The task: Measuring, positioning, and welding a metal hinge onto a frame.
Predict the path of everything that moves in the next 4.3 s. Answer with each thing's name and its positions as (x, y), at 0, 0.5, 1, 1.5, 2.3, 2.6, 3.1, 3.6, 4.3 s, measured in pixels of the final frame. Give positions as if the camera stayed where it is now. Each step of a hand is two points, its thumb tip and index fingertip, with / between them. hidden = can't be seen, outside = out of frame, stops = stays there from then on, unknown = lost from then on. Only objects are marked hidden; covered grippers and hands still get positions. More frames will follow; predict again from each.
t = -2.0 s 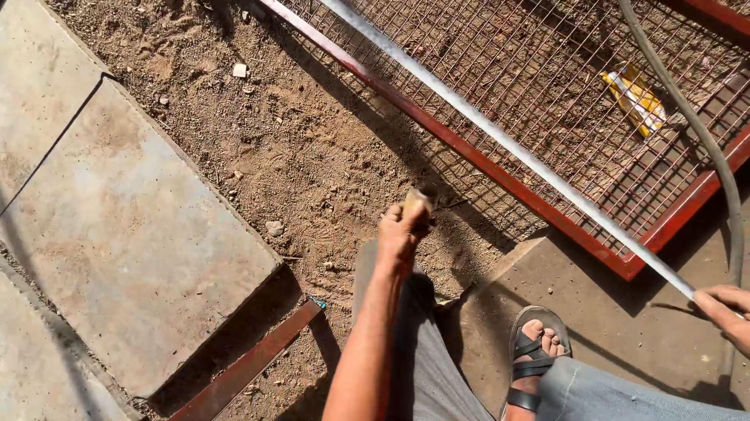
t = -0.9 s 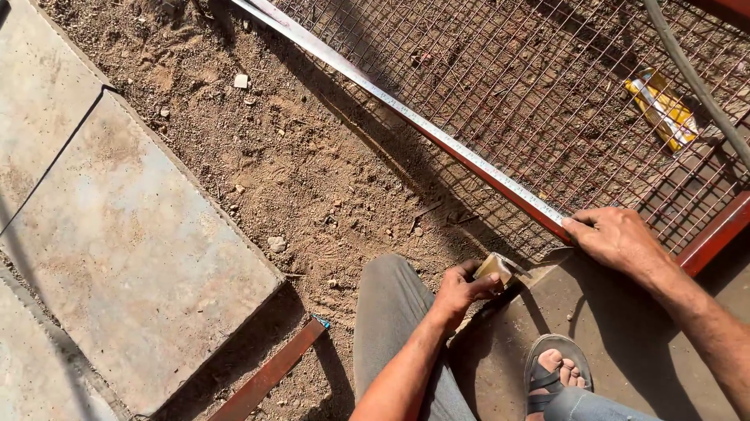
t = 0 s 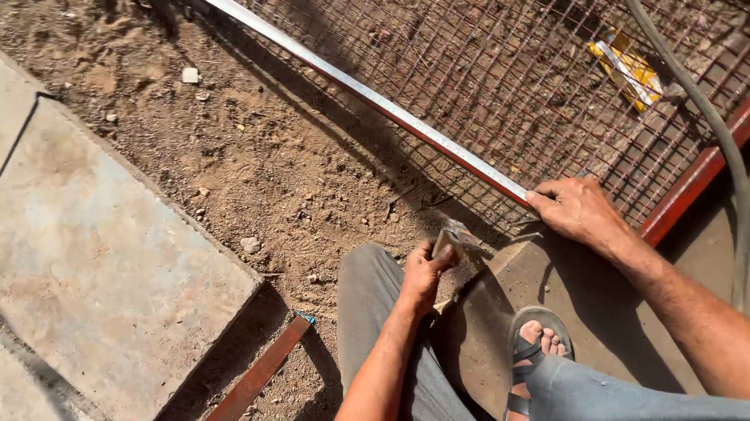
white and green tape measure: (369, 96) (391, 119) (396, 126) (407, 132) (403, 123) (413, 124) (427, 133) (409, 132) (407, 135)
rusty flat metal latch: (451, 242) (450, 239) (452, 199) (462, 204) (445, 179) (436, 170) (426, 155) (421, 164) (419, 165)
left hand: (452, 247)/(451, 238) (463, 253)/(447, 232) (478, 205)/(477, 200) (483, 199)/(486, 204) (476, 178)/(477, 184) (465, 175)/(466, 174) (465, 164)/(461, 160) (456, 168)/(453, 169) (453, 169)/(451, 171)
right hand: (534, 197)/(540, 198) (546, 224)/(542, 224) (549, 233)/(544, 229) (545, 238)/(547, 241) (591, 258)/(593, 266) (600, 260)/(600, 270) (598, 265)/(600, 272) (599, 262)/(601, 268) (598, 263)/(601, 266)

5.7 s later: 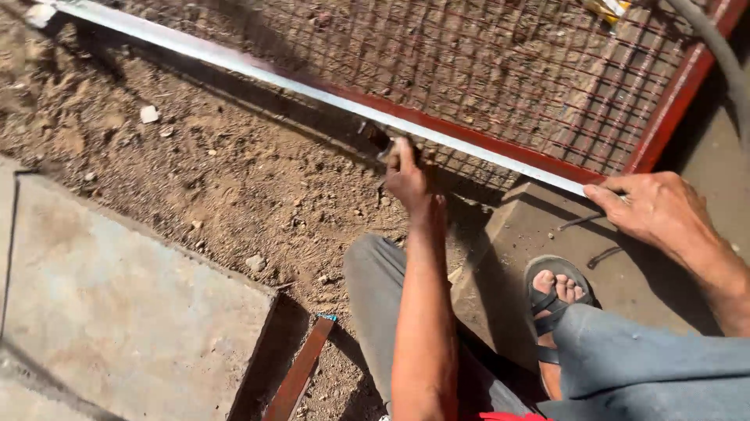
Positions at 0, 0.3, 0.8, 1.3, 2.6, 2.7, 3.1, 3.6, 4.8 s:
white and green tape measure: (334, 99) (376, 121) (384, 128) (388, 134) (383, 135) (383, 134) (382, 136) (391, 139) (513, 160)
rusty flat metal latch: (379, 139) (422, 206) (469, 213) (472, 215) (466, 225) (474, 229) (473, 236) (492, 229) (470, 224)
left hand: (409, 149)/(405, 140) (454, 206)/(438, 195) (481, 220)/(468, 199) (482, 222)/(461, 195) (482, 218)/(476, 223) (480, 219)/(481, 224) (477, 230)/(473, 227) (525, 224)/(497, 191) (492, 249)/(484, 231)
right hand: (592, 193)/(604, 190) (614, 207)/(619, 206) (617, 210)/(626, 212) (619, 218)/(628, 220) (619, 222)/(630, 224) (622, 221)/(630, 222) (622, 222)/(629, 223) (623, 226)/(635, 225) (643, 215)/(649, 226)

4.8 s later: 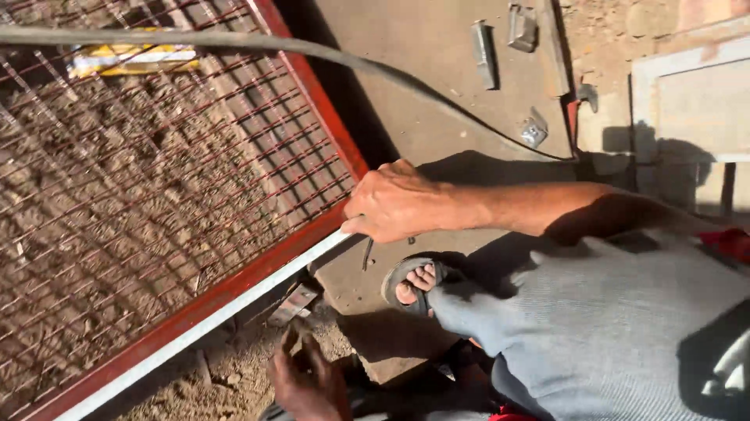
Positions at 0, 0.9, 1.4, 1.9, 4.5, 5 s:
white and green tape measure: (217, 319) (251, 311) outside outside (22, 385) (75, 416)
left hand: (312, 338)/(291, 333) (258, 311)/(281, 282) (284, 257)/(300, 270) (253, 259)/(264, 249) (254, 211)/(270, 205) (265, 250)/(277, 238)
right hand: (345, 228)/(357, 221) (395, 201)/(406, 200) (322, 238)/(330, 246) (291, 237)/(301, 217) unknown

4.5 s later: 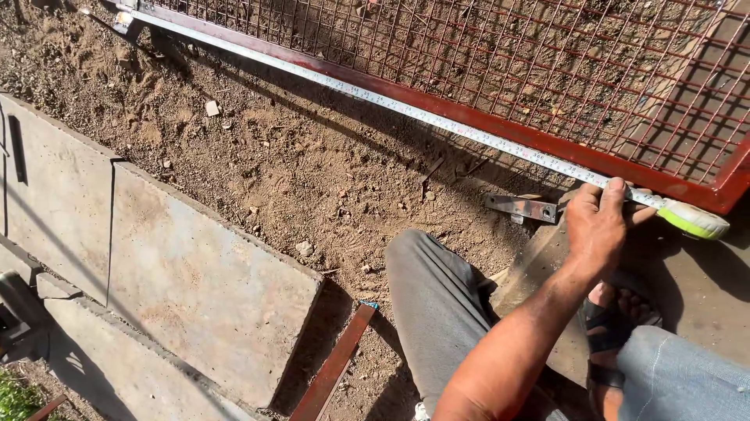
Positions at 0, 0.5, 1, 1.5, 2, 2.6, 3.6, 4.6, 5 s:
white and green tape measure: (410, 111) (413, 150) (429, 154) (403, 147) (415, 129) (416, 127) (399, 130) (412, 160) (418, 159)
gray steel butt hinge: outside outside outside (547, 170) (581, 150) (579, 152) (572, 165) (523, 174) (532, 175)
left hand: (616, 181)/(628, 191) (586, 208)/(600, 213) (606, 214)/(619, 221) (594, 210)/(606, 217) (617, 194)/(626, 200) (618, 194)/(626, 201) (602, 212)/(616, 210) (598, 217)/(611, 223) (597, 215)/(609, 216)

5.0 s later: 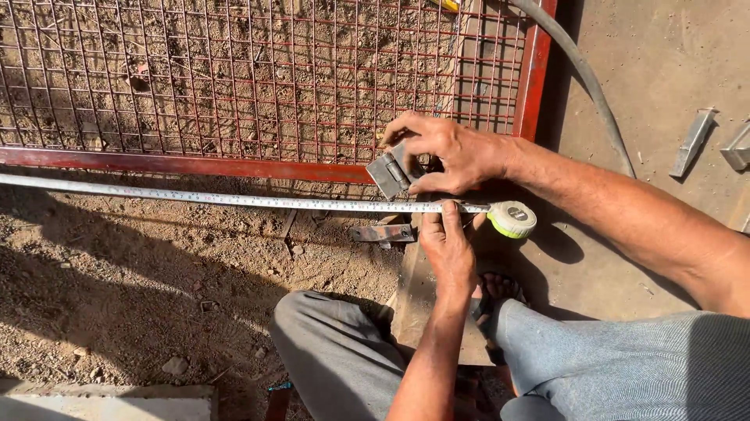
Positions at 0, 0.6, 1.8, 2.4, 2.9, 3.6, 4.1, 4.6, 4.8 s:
white and green tape measure: (270, 202) (268, 207) (246, 183) (245, 198) (269, 186) (277, 187) (274, 192) (276, 192) (280, 192)
gray steel butt hinge: (394, 172) (388, 183) (373, 175) (406, 167) (422, 163) (419, 185) stops
left hand: (448, 203)/(458, 199) (443, 206)/(454, 203) (436, 189)/(443, 189) (455, 205)/(466, 204) (464, 198)/(475, 195) (468, 195)/(480, 207) (469, 197)/(481, 207) (474, 196)/(485, 201) (474, 196)/(486, 203)
right hand: (420, 187)/(416, 175) (401, 183)/(371, 163) (385, 188)/(359, 159) (412, 177)/(406, 142) (429, 151)/(433, 140) (425, 175)/(422, 165) (426, 179)/(421, 165) stops

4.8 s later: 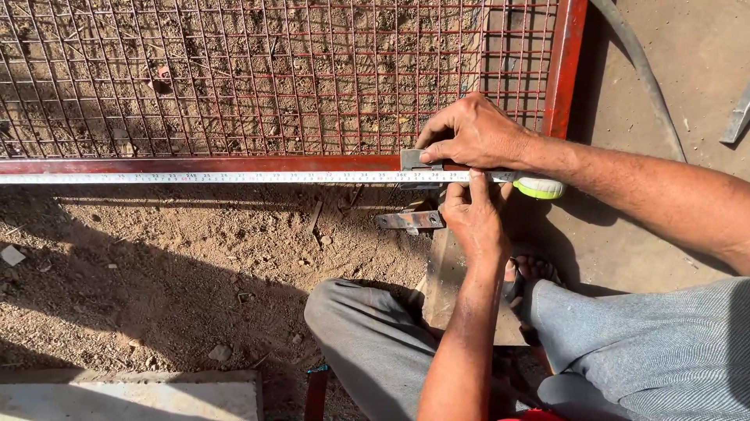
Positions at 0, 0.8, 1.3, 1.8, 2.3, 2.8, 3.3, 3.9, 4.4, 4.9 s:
white and green tape measure: (281, 177) (291, 180) (288, 181) (287, 179) (285, 179) (283, 177) (282, 175) (289, 179) (289, 177) (285, 208)
left hand: (474, 170)/(486, 176) (475, 172)/(487, 177) (474, 172)/(486, 173) (476, 172)/(487, 178) (477, 170)/(488, 176) (476, 170)/(487, 176) (476, 168)/(488, 174) (476, 171)/(487, 176) (476, 169)/(487, 176) (468, 211)/(473, 211)
right hand: (427, 158)/(421, 145) (439, 161)/(434, 149) (439, 161)/(435, 150) (440, 159)/(436, 148) (441, 160)/(437, 149) (440, 159)/(434, 146) (439, 158)/(434, 144) (438, 157)/(434, 145) (438, 158)/(433, 145) (439, 161)/(436, 150)

